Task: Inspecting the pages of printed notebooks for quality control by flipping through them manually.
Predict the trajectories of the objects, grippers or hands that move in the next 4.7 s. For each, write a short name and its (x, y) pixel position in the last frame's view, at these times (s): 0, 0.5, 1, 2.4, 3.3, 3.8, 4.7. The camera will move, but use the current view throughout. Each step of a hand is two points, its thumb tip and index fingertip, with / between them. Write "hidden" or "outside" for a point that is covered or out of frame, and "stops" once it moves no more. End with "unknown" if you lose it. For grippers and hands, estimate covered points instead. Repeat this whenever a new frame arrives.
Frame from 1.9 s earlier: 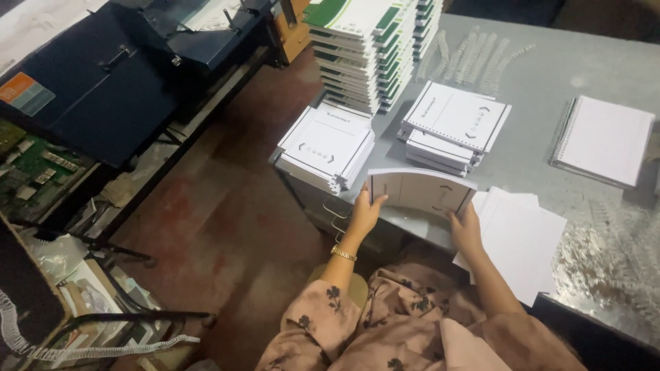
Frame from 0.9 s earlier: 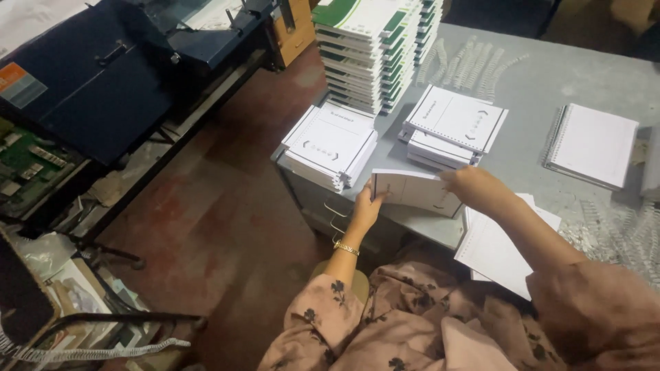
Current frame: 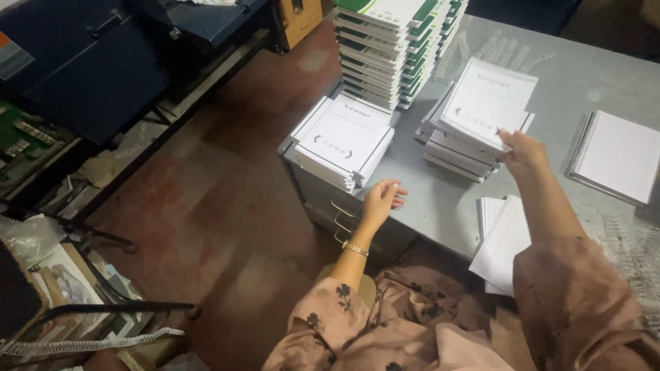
punched page block with printed title page: (489, 103) (480, 118) (478, 126) stops
stack of lined punched pages: (501, 245) (501, 245) (501, 245) (482, 259) (477, 239) (487, 255) (489, 229)
left hand: (395, 185)/(400, 184) (398, 184)/(403, 183) (397, 186)/(402, 185) (479, 278)/(469, 271) (515, 266)/(485, 223) (520, 263)/(502, 248) (504, 249)/(486, 232)
right hand: (500, 131)/(509, 134) (494, 138)/(505, 143) (525, 139)/(529, 138) (542, 305)/(561, 293) (543, 301)/(549, 292) (558, 282)/(576, 261) (548, 266)/(573, 249)

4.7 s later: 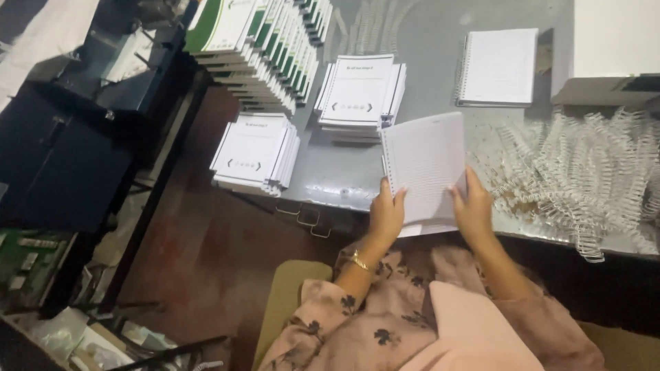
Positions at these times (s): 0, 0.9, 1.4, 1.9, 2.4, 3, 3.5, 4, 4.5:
stack of lined punched pages: (424, 171) (429, 232) (439, 177) (447, 183) (446, 185) (441, 186) (445, 192) (443, 193) (433, 191)
left hand: (405, 189)/(390, 180) (404, 259)/(409, 263) (405, 185)/(400, 172) (428, 192)/(411, 171) (416, 188)/(411, 187) (423, 201)/(411, 195) (420, 202)/(409, 193) (415, 193)/(400, 181) (415, 164)/(424, 160)
right hand: (449, 188)/(463, 165) (460, 233)/(471, 260) (460, 193)/(461, 184) (452, 191)/(477, 153) (467, 197)/(469, 180) (448, 201)/(459, 192) (454, 205)/(465, 202) (457, 195)/(472, 196) (451, 182)/(458, 174)

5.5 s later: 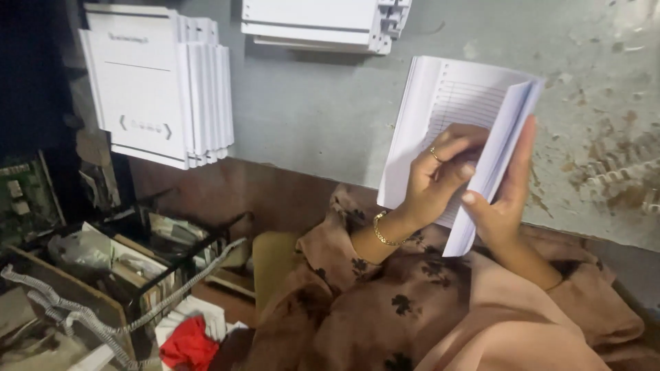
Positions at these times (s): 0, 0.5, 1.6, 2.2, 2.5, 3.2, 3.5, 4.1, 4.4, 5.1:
stack of lined punched pages: (461, 149) (463, 144) (464, 146) (463, 146) (464, 146) (464, 145) (464, 145) (463, 145) (463, 144) (484, 153)
left hand: (474, 164)/(486, 135) (473, 171)/(476, 144) (464, 161)/(465, 127) (474, 171)/(479, 149) (466, 162)/(479, 142) (475, 169)/(481, 147) (468, 163)/(479, 142) (474, 168)/(477, 138) (468, 161)/(480, 148) (455, 153)/(466, 105)
right hand: (463, 190)/(534, 124) (469, 195)/(536, 127) (468, 197)/(534, 125) (467, 195)/(534, 126) (466, 195)/(535, 127) (467, 196)/(535, 126) (466, 196)/(535, 125) (466, 196)/(535, 126) (466, 195)/(534, 123) (490, 216)/(506, 175)

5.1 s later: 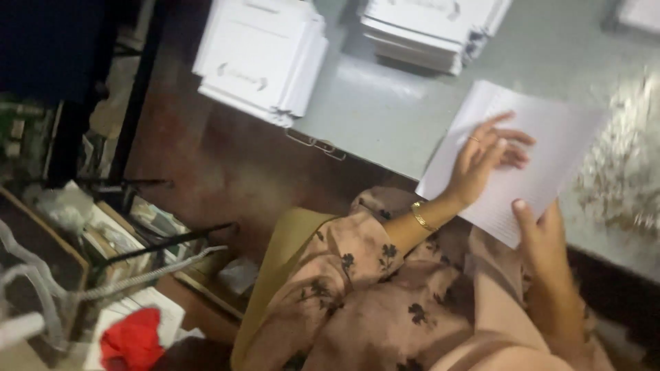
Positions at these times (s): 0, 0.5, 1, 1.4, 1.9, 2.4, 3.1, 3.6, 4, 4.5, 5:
stack of lined punched pages: (513, 163) (512, 142) (514, 134) (510, 140) (511, 138) (483, 129) (505, 153) stops
printed title sheet: (251, 52) (251, 52) (251, 52) (248, 34) (296, 72) (507, 168) (405, 136) (380, 126) (386, 116) (382, 115) outside
left hand: (504, 141)/(513, 114) (317, 97)/(302, 78) (276, 100)/(259, 92) (237, 82)/(237, 78) (263, 101)/(252, 107) (534, 262)/(523, 246) (340, 131)/(342, 118) (346, 124)/(327, 102) (350, 118)/(336, 101) (338, 124)/(329, 116) (230, 139)/(242, 119)
right hand: (519, 201)/(530, 179) (514, 199)/(523, 174) (517, 193)/(524, 170) (513, 203)/(521, 173) (517, 194)/(525, 169) (515, 194)/(524, 175) (454, 144)/(456, 128) (417, 137)/(452, 71) (417, 121)/(424, 110) (422, 129)/(442, 105) outside

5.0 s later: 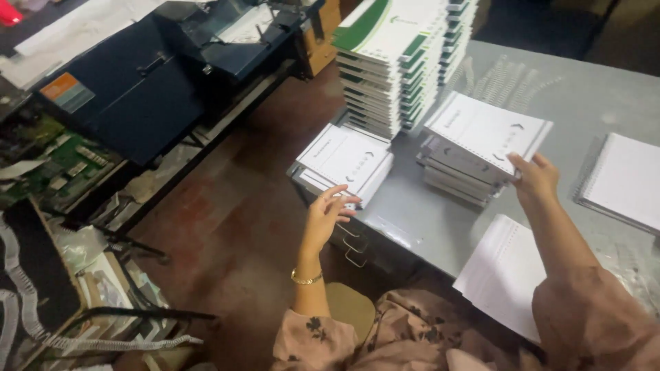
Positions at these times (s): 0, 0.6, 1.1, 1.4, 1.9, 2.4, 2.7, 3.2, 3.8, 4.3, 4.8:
stack of lined punched pages: (505, 275) (505, 275) (505, 275) (516, 276) (502, 282) (502, 286) (505, 292) (498, 287) (498, 288) (498, 293) (500, 295)
printed title sheet: (487, 131) (489, 147) stops
left hand: (342, 196)/(347, 188) (337, 193)/(335, 187) (395, 216)/(400, 224) (545, 297)/(556, 293) (537, 256)/(547, 260) (541, 254)/(548, 260) (542, 250)/(550, 259) (535, 251)/(543, 258) (539, 263)/(536, 259) (539, 272)/(538, 264) (537, 274)/(535, 265)
right hand: (509, 153)/(526, 150) (532, 163)/(552, 158) (580, 308)/(575, 304) (579, 313)/(582, 301) (569, 297)/(615, 285) (561, 272)/(564, 247) (577, 275)/(600, 266) (556, 277)/(569, 262) (550, 269)/(561, 253) (537, 276)/(569, 254) (540, 278)/(568, 255)

